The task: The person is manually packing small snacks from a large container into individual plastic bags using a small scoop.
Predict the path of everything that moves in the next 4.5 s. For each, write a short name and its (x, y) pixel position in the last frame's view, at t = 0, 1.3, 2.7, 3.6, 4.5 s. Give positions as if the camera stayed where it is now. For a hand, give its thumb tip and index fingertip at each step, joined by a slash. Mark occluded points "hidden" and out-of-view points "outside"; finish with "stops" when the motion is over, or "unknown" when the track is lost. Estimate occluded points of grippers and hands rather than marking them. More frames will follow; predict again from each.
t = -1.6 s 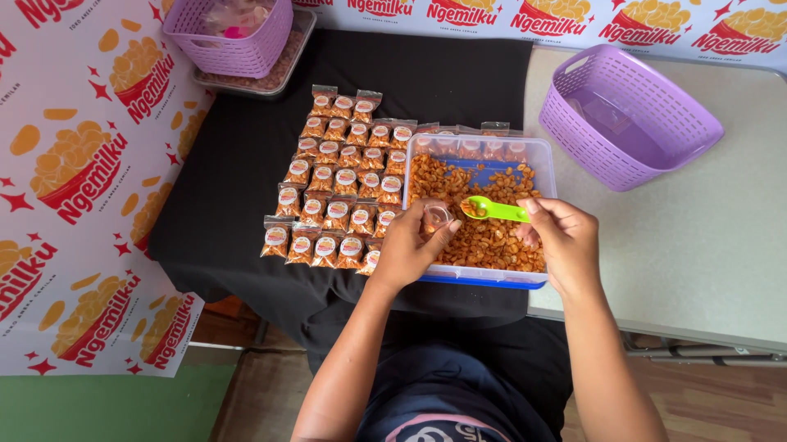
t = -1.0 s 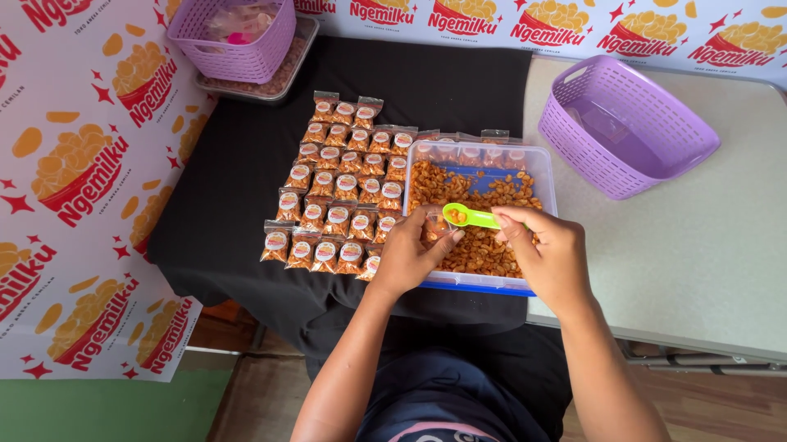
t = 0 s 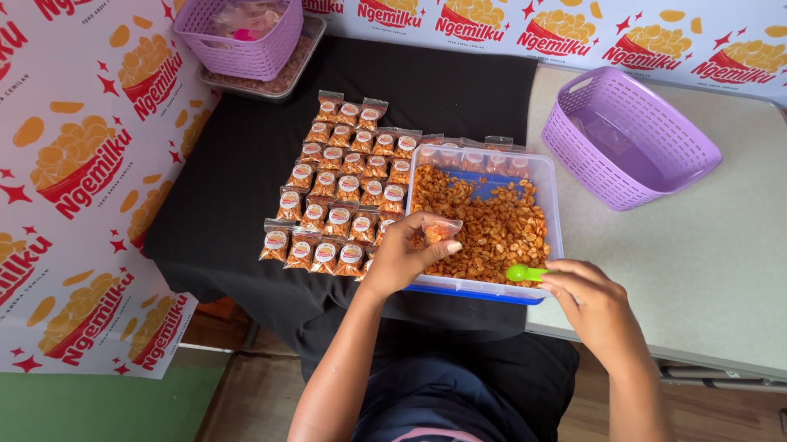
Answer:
green plastic scoop: (536, 274) (557, 287) stops
small snack-filled plastic bag: (439, 231) (458, 258) (463, 261) stops
left hand: (455, 243)/(456, 228) (476, 264)/(469, 254) (468, 263)/(478, 250) (473, 269)/(472, 259) (469, 279)/(471, 250)
right hand: (548, 287)/(542, 279) (470, 265)/(468, 252) (469, 259)/(473, 254) (469, 262)/(473, 261) (466, 266)/(471, 259)

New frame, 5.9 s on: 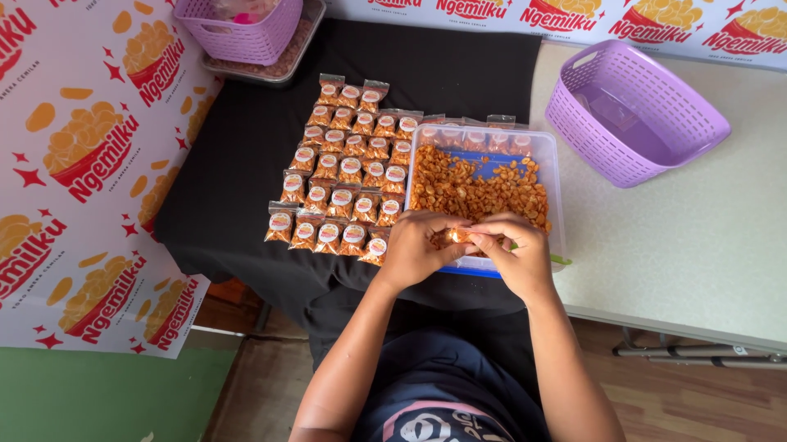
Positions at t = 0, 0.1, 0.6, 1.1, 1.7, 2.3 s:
small snack-filled plastic bag: (459, 236) (459, 236) (459, 239) (459, 238) (459, 241) (453, 219)
left hand: (472, 252)/(470, 226) (472, 252)/(469, 226) (470, 252)/(470, 225) (468, 254)/(469, 229) (471, 255)/(471, 231) (468, 245)/(478, 197)
right hand: (471, 231)/(471, 227) (471, 232)/(472, 229) (465, 238)/(467, 232) (461, 242)/(463, 230) (462, 240)/(461, 237) (475, 225)/(475, 207)

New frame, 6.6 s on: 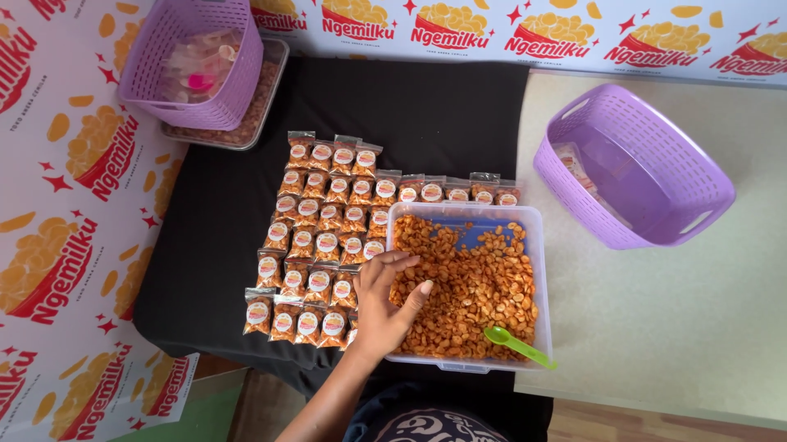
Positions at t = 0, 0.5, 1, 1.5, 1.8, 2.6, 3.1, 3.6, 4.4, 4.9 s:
empty clear bag with round label: hidden hidden hidden hidden hidden (615, 184) (464, 300) (454, 302) (454, 294) (448, 290)
left hand: (429, 285)/(418, 262) (428, 286)/(417, 263) (424, 281)/(417, 260) (422, 278)/(415, 259) (423, 277)/(415, 258) (428, 278)/(420, 260) (452, 293)/(457, 292) (439, 303)/(447, 303) (442, 310)/(446, 301) (441, 310)/(444, 307)

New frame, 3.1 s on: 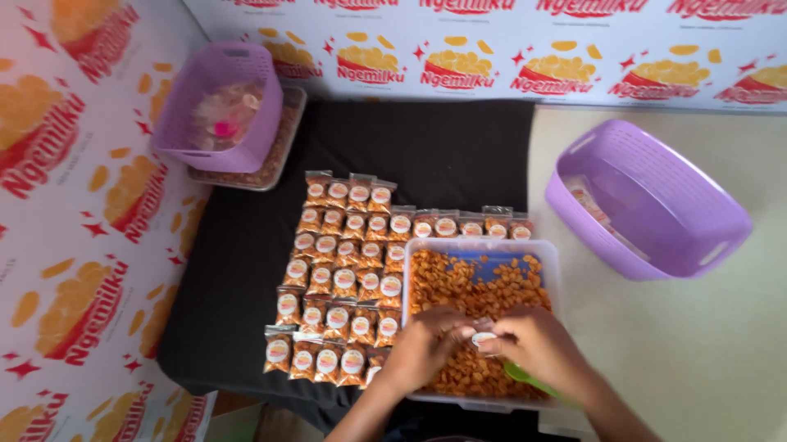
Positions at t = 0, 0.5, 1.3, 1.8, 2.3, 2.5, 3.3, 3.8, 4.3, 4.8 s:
empty clear bag with round label: (483, 336) (473, 338) (474, 331) (467, 326) (463, 331) (462, 333) (462, 338) (456, 341) (464, 336) (465, 343)
left hand: (472, 331)/(476, 329) (459, 340)/(467, 340) (462, 347)/(466, 338) (462, 348)/(464, 345) (460, 352)/(457, 354) (462, 353)/(458, 355) (463, 360)/(468, 357) (471, 374)/(461, 367) (457, 371)/(463, 363) (458, 366)/(461, 355)
right hand: (480, 348)/(502, 351) (477, 338)/(501, 333) (461, 359)/(463, 344) (462, 353)/(462, 341) (462, 351)/(464, 339) (460, 356)/(463, 345) (462, 359)/(471, 363) (466, 355)/(483, 371) (471, 350)/(476, 351) (474, 357)/(473, 360)

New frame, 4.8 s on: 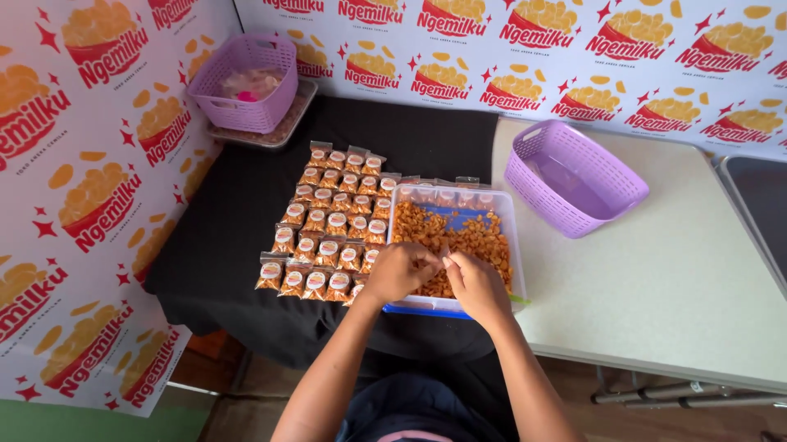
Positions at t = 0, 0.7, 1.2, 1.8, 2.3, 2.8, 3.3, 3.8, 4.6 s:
right hand: (450, 265)/(449, 272) (451, 270)/(453, 280) (451, 273)/(454, 285) (453, 275)/(459, 285) (445, 274)/(449, 279) (438, 279)/(447, 281) (449, 276)/(452, 280) (452, 277)/(453, 279) (448, 273)/(451, 267)

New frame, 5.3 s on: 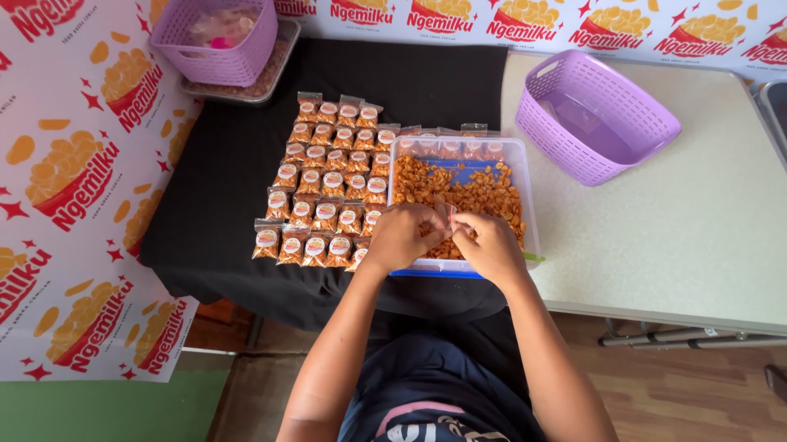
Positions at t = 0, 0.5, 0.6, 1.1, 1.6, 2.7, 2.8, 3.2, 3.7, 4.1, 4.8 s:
left hand: (446, 238)/(442, 231) (445, 239)/(441, 231) (447, 237)/(442, 229) (439, 236)/(431, 232) (442, 229)/(442, 211) (444, 228)/(444, 224) (444, 228)/(442, 225) (446, 235)/(438, 233) (443, 238)/(438, 233) (444, 239)/(443, 233) (442, 235)/(443, 227)
right hand: (458, 228)/(449, 221) (449, 230)/(450, 224) (452, 228)/(446, 222) (453, 230)/(448, 219) (444, 232)/(446, 223) (441, 234)/(446, 210) (438, 237)/(443, 211) (447, 230)/(444, 229) (453, 232)/(445, 231) (455, 227)/(447, 229) (447, 230)/(443, 231)

